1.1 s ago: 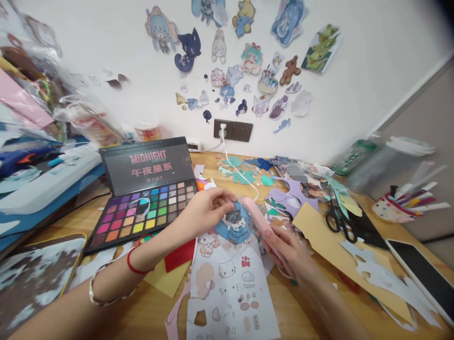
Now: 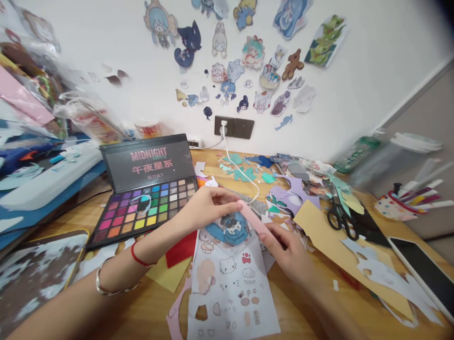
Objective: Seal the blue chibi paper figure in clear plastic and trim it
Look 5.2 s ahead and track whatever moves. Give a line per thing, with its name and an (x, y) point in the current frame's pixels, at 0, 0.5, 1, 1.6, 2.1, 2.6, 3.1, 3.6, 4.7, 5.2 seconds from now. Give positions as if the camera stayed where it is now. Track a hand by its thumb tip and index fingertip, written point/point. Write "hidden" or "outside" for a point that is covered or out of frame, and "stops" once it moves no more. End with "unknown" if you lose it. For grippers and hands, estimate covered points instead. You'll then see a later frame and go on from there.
pink mini heat sealer: (261, 229) (260, 228) (260, 229) (261, 229) (259, 229) (257, 231) (285, 224) (287, 223) (287, 219) (287, 219)
blue chibi paper figure in clear plastic: (231, 227) (232, 229) (233, 230) (233, 230) (232, 230) (228, 234) (261, 208) (262, 208) (259, 203) (258, 202)
left hand: (244, 206)/(243, 203) (243, 208)/(243, 206) (244, 208)/(244, 207) (244, 209)/(242, 208) (244, 209)/(242, 208) (241, 208)/(239, 210) (247, 206)/(243, 212) (244, 205)/(244, 211) (251, 220)/(249, 231) (254, 231)/(254, 241)
right hand: (260, 232)/(256, 236) (259, 235)/(258, 239) (260, 235)/(259, 240) (261, 235)/(259, 240) (260, 235)/(258, 240) (258, 235)/(258, 250) (285, 217)/(274, 229) (286, 216)/(276, 227) stops

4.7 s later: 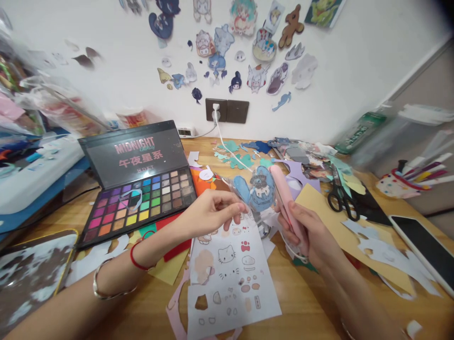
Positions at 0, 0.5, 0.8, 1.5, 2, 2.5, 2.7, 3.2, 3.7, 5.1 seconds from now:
pink mini heat sealer: (287, 205) (287, 204) (287, 204) (285, 205) (284, 205) (275, 209) (276, 209) (282, 203) (291, 195) (253, 245)
blue chibi paper figure in clear plastic: (257, 190) (256, 189) (256, 189) (254, 191) (252, 191) (244, 196) (244, 196) (243, 192) (229, 174) (215, 222)
left hand: (248, 208)/(246, 220) (252, 220)/(252, 230) (253, 229)/(255, 230) (249, 230)/(251, 230) (251, 228)/(245, 222) (241, 196)/(239, 203) (241, 197)/(238, 205) (240, 195)/(235, 202) (223, 179)/(223, 187) (223, 205)/(231, 200)
right hand: (288, 202)/(276, 211) (286, 203)/(277, 212) (286, 202)/(278, 213) (284, 204)/(276, 213) (284, 203)/(275, 213) (276, 206)/(267, 219) (277, 205)/(266, 218) (274, 208)/(266, 216) (293, 195)/(278, 207) (255, 250)/(263, 257)

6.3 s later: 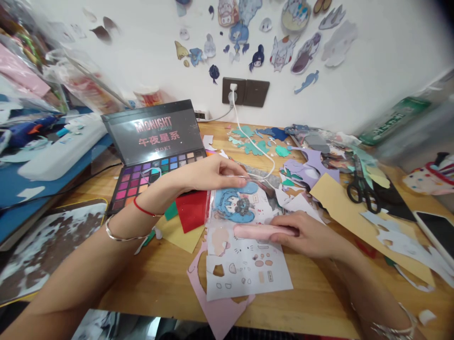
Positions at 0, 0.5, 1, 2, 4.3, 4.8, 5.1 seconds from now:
pink mini heat sealer: (265, 232) (282, 193) (275, 197) (280, 199) (279, 196) (276, 197) (280, 198)
blue chibi paper figure in clear plastic: (236, 203) (278, 155) (269, 157) (270, 158) (265, 159) (265, 160) (263, 178)
left hand: (248, 185)/(252, 184) (257, 184)/(264, 176) (257, 180)/(261, 180) (262, 187)/(270, 180) (256, 185)/(262, 188) (257, 184)/(264, 182) (258, 189)/(263, 189)
right hand: (268, 235)/(279, 243) (284, 199)/(282, 209) (276, 200)/(276, 211) (281, 207)/(283, 205) (279, 203)/(288, 197) (276, 203)/(280, 207) (283, 204)/(291, 196)

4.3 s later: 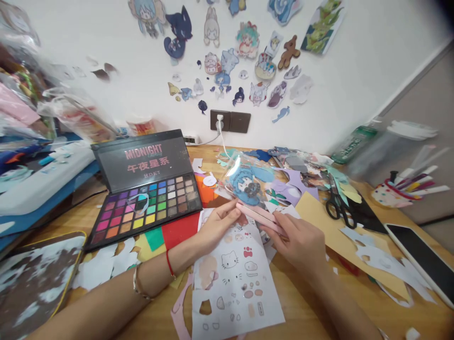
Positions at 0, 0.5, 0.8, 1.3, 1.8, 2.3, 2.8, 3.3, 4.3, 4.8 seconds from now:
pink mini heat sealer: (263, 218) (261, 219) (264, 221) (260, 220) (260, 222) (266, 215) (276, 215) (277, 214) (275, 210) (264, 223)
blue chibi paper figure in clear plastic: (249, 182) (249, 183) (248, 200) (248, 185) (245, 186) (235, 176) (247, 189) (243, 189) (244, 192) (249, 205)
left hand: (241, 209)/(247, 211) (242, 208)/(249, 204) (243, 213)/(248, 212) (242, 204)/(246, 202) (232, 192)/(231, 198) (224, 187)/(223, 191) (238, 203)/(239, 203) (242, 206)/(242, 205) (242, 205)/(242, 200) (247, 225)/(262, 209)
right hand: (263, 225)/(272, 218) (261, 225)/(266, 229) (268, 226)/(275, 217) (261, 225)/(266, 233) (260, 228)/(267, 231) (265, 220)/(272, 230) (277, 209)/(267, 224) (278, 207)/(269, 224) (276, 210)/(276, 228) (264, 232)/(272, 220)

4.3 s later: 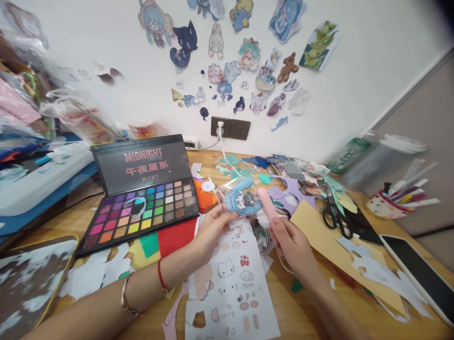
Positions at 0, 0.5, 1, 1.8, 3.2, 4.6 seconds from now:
pink mini heat sealer: (272, 218) (261, 231) (259, 235) (258, 234) (279, 222) (275, 225)
blue chibi paper figure in clear plastic: (242, 199) (247, 212) (249, 214) (245, 212) (243, 205) (245, 218)
left hand: (239, 212)/(240, 207) (244, 233)/(259, 217) (241, 234)/(251, 227) (238, 235)/(255, 223) (238, 202)/(237, 198) (243, 215)/(239, 219)
right hand: (274, 218)/(273, 236) (261, 240)/(269, 228) (258, 245)/(269, 234) (259, 246)/(267, 236) (275, 228)/(270, 233) (274, 229)/(274, 248)

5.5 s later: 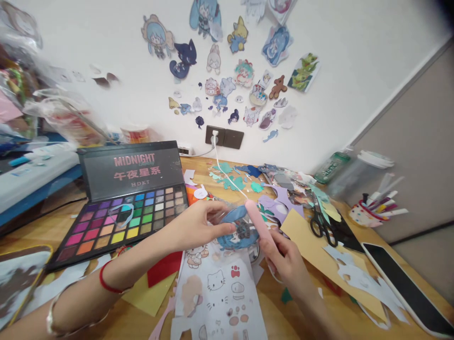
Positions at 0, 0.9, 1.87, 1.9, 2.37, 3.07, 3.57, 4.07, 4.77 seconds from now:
pink mini heat sealer: (261, 230) (257, 246) (255, 209) (255, 206) (253, 193) (250, 195) (255, 177) stops
blue chibi paper figure in clear plastic: (238, 230) (246, 223) (244, 235) (244, 232) (237, 217) (234, 217) (238, 195) (232, 195) (236, 193)
left hand: (239, 227)/(238, 224) (237, 246)/(231, 235) (241, 209)/(224, 221) (242, 204)/(223, 218) (234, 188)/(215, 199) (229, 191)/(225, 205) (242, 219)/(241, 215) (257, 219)/(263, 231) (255, 223)/(248, 220)
right hand: (260, 238)/(262, 253) (265, 252)/(265, 239) (264, 190)/(263, 211) (263, 185)/(262, 208) (255, 173)/(254, 191) (262, 183)/(257, 190) (272, 163)/(265, 182) (269, 165)/(264, 179) (274, 164)/(267, 179)

